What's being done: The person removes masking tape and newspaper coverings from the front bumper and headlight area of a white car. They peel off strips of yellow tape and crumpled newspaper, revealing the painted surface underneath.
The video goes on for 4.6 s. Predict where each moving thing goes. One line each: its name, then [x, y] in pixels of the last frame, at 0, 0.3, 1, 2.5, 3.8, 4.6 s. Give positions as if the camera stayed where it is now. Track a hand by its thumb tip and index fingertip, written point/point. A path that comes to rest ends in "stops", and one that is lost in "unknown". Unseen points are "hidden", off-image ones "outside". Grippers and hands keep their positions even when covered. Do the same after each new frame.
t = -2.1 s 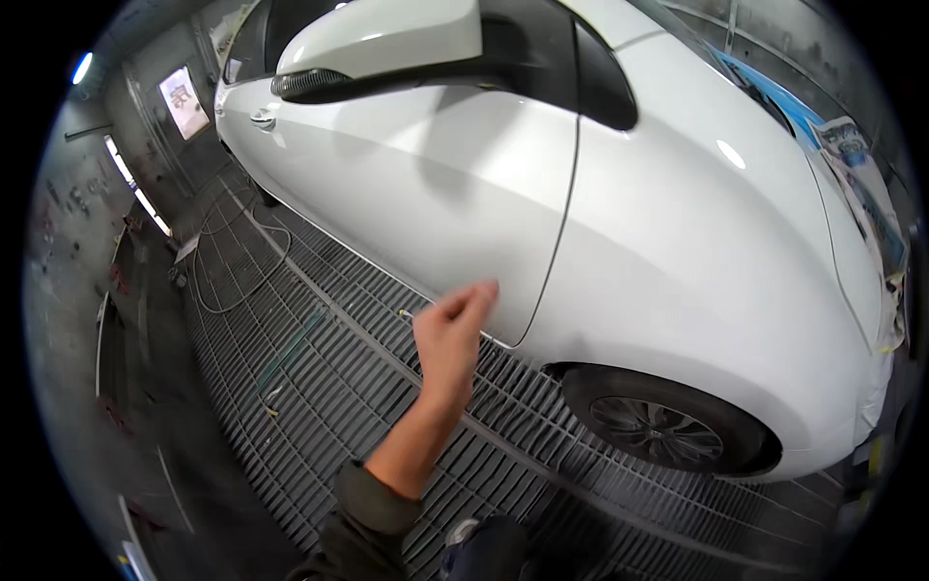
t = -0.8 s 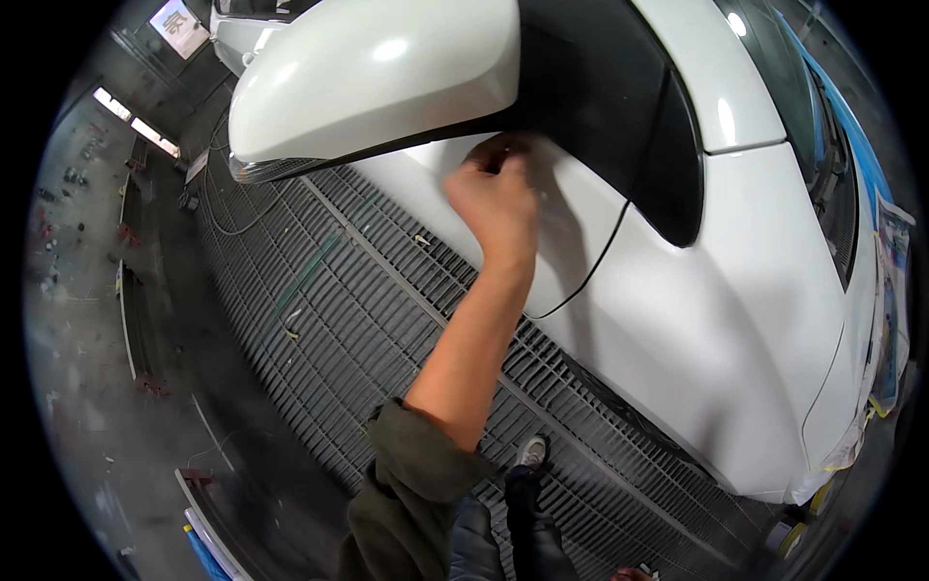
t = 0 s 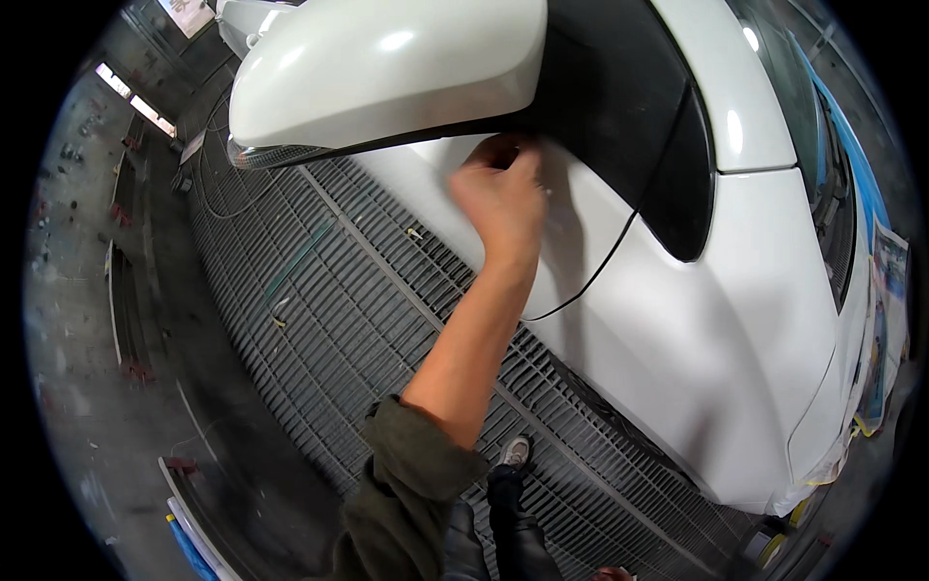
left hand: [539, 139]/[540, 141] [499, 133]/[493, 145] [355, 393]/[360, 399] [477, 557]/[477, 555] outside/[481, 579] outside
right hand: [602, 574]/[599, 571] [600, 573]/[597, 571] [578, 547]/[576, 541] [492, 553]/[493, 554] [495, 579]/outside outside

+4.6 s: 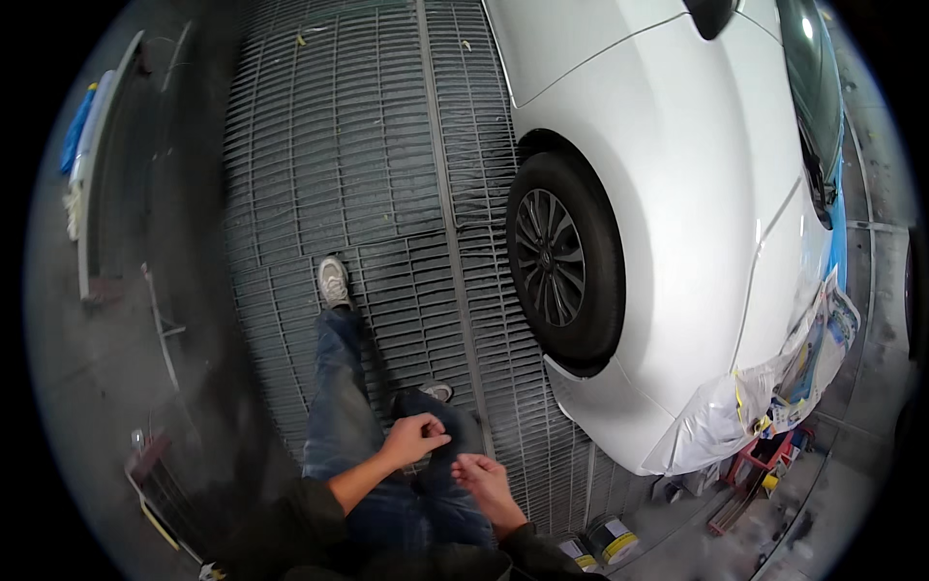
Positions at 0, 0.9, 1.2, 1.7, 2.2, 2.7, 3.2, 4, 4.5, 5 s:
left hand: [447, 440]/[438, 432] [684, 405]/[681, 395] [722, 369]/[720, 359] [712, 393]/[712, 385] [675, 431]/[674, 426] [676, 414]/[674, 407] [702, 401]/[690, 400] [706, 440]/[702, 454] [687, 430]/[674, 431] [676, 432]/[666, 431]
right hand: [464, 458]/[458, 460] [528, 532]/[523, 530] [560, 536]/[555, 533] [693, 495]/[691, 492] [733, 374]/[741, 367] [724, 392]/[728, 389] unknown

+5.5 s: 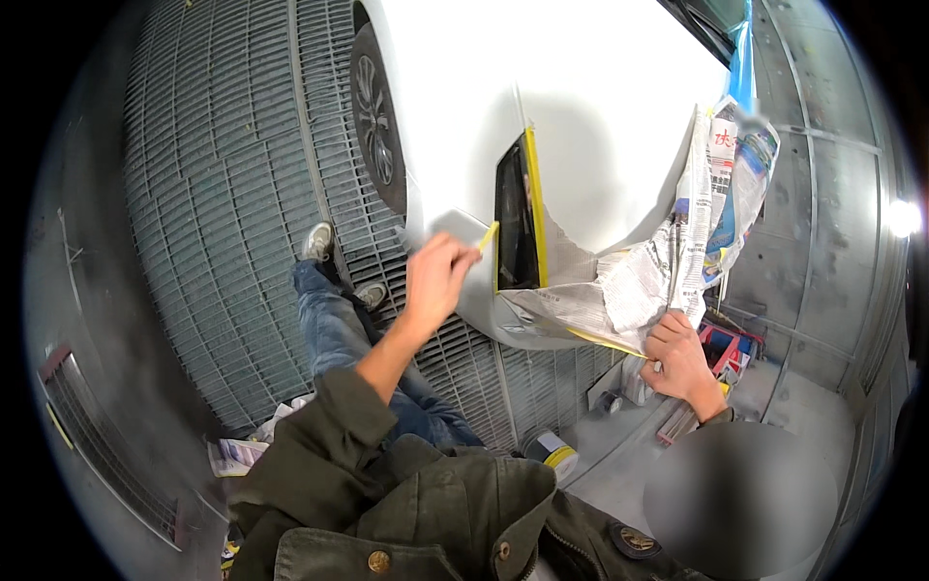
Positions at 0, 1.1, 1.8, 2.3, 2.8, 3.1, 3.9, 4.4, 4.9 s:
large newspaper and plastic masking cover: [675, 254] [629, 293] [653, 269] [652, 294] [697, 336] [683, 339] [668, 329] [683, 342] [692, 342]
long strip of yellow tape: [489, 241] [500, 404] [524, 423] [536, 466] hidden hidden hidden hidden hidden
left hand: [471, 258]/[471, 257] [513, 463]/[509, 460] [536, 500]/[537, 496] [521, 523]/[518, 520] [611, 390]/[594, 365] [584, 353]/[575, 342] [623, 383]/[620, 377] [667, 360]/[647, 352] [705, 347]/[696, 322]
right hand: [652, 364]/[659, 358] [551, 328]/[549, 306] [578, 382]/[580, 380] [617, 402]/[621, 403] [595, 396]/[600, 393] [601, 414]/[604, 408] [568, 343]/[558, 338] [626, 365]/[620, 362] [696, 389]/[681, 396]

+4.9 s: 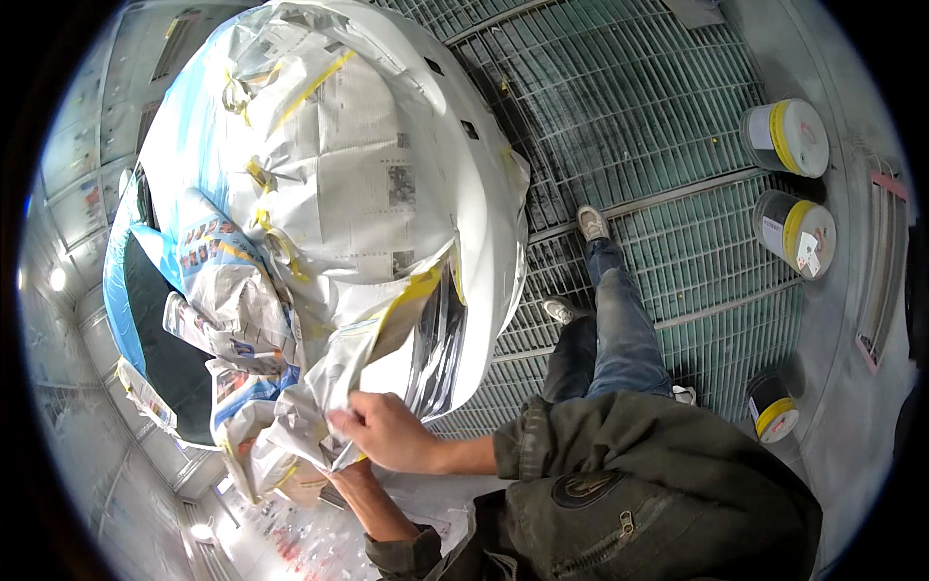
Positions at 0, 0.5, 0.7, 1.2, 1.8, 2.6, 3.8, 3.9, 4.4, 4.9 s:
large newspaper and plastic masking cover: [312, 269] [274, 241] [272, 239] [263, 209] [222, 133] [226, 98] [224, 51] [217, 39] [200, 36] [171, 122]
left hand: [292, 428]/[293, 399] [221, 438]/[226, 404] [208, 456]/[213, 422] [232, 485]/[235, 449] [192, 297]/[226, 244] [181, 257]/[207, 240] [110, 172]/[130, 186] [120, 151]/[138, 163] [166, 83]/[189, 89] [69, 176]/[88, 195]
right hand: [326, 420]/[356, 434] [346, 365]/[334, 351] [453, 266]/[453, 269] [381, 167]/[382, 178] [270, 161]/[288, 155] [313, 48]/[318, 66] [278, 9]/[290, 16] outside/[258, 2] [171, 26]/[178, 29] [235, 13]/[242, 24]

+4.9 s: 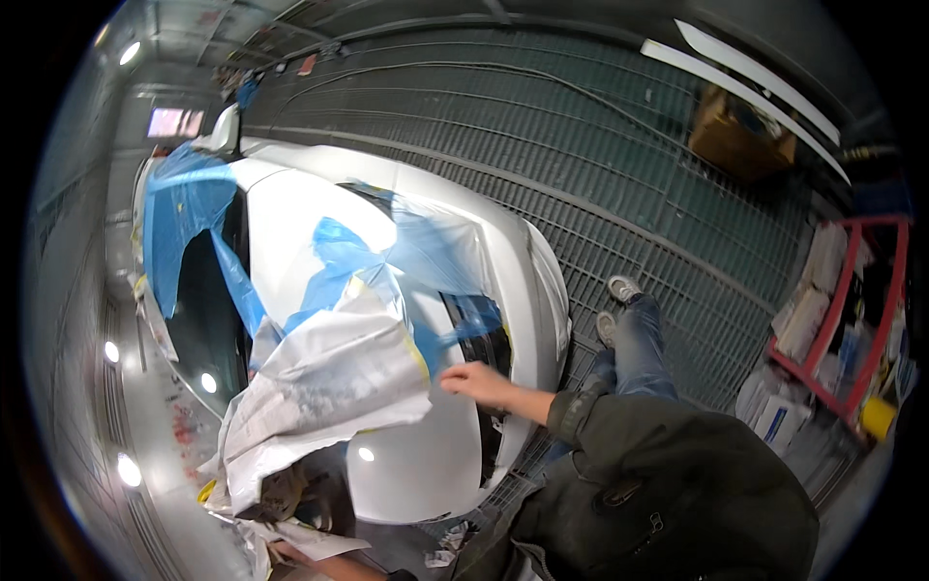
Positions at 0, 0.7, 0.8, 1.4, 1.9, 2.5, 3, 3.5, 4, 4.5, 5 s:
large newspaper and plastic masking cover: [322, 385] [224, 580] outside outside outside outside outside outside outside outside outside
right hand: [441, 388]/[438, 382] [448, 327]/[443, 307] [443, 336]/[437, 319] [424, 483]/[415, 474] [477, 574]/[473, 568] outside/[455, 575] [448, 571]/[447, 564] [404, 574]/[403, 567] [352, 529]/[353, 525] [339, 506]/[339, 502] [340, 502]/[341, 500]

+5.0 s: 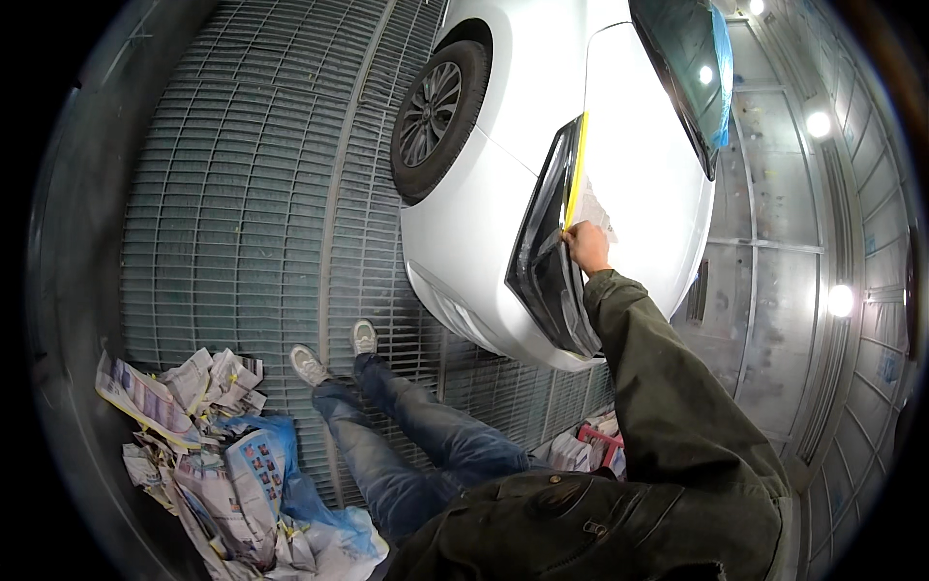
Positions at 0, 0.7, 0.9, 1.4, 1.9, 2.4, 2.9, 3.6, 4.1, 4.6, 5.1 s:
yellow tape strip with newspaper scrap: [582, 196] [577, 194] [577, 197] [598, 157] [590, 109] [552, 19] outside outside [494, 321] [517, 479] [511, 488]
left hand: [232, 522]/[224, 524] [168, 470]/[162, 465] [199, 347]/[189, 337] [534, 179]/[531, 198] [560, 137]/[554, 147] [518, 42]/[518, 52] outside outside [496, 321]/[493, 307] [514, 450]/[499, 441] [546, 402]/[538, 395]
right hand: [563, 233]/[569, 235] [554, 238]/[559, 245] [549, 244]/[556, 247] [566, 217]/[563, 222] [544, 169]/[544, 172] [510, 82]/[507, 87] [513, 66]/[507, 74] [540, 76]/[536, 70] [501, 330]/[484, 303] [522, 478]/[516, 456] [504, 478]/[504, 470]

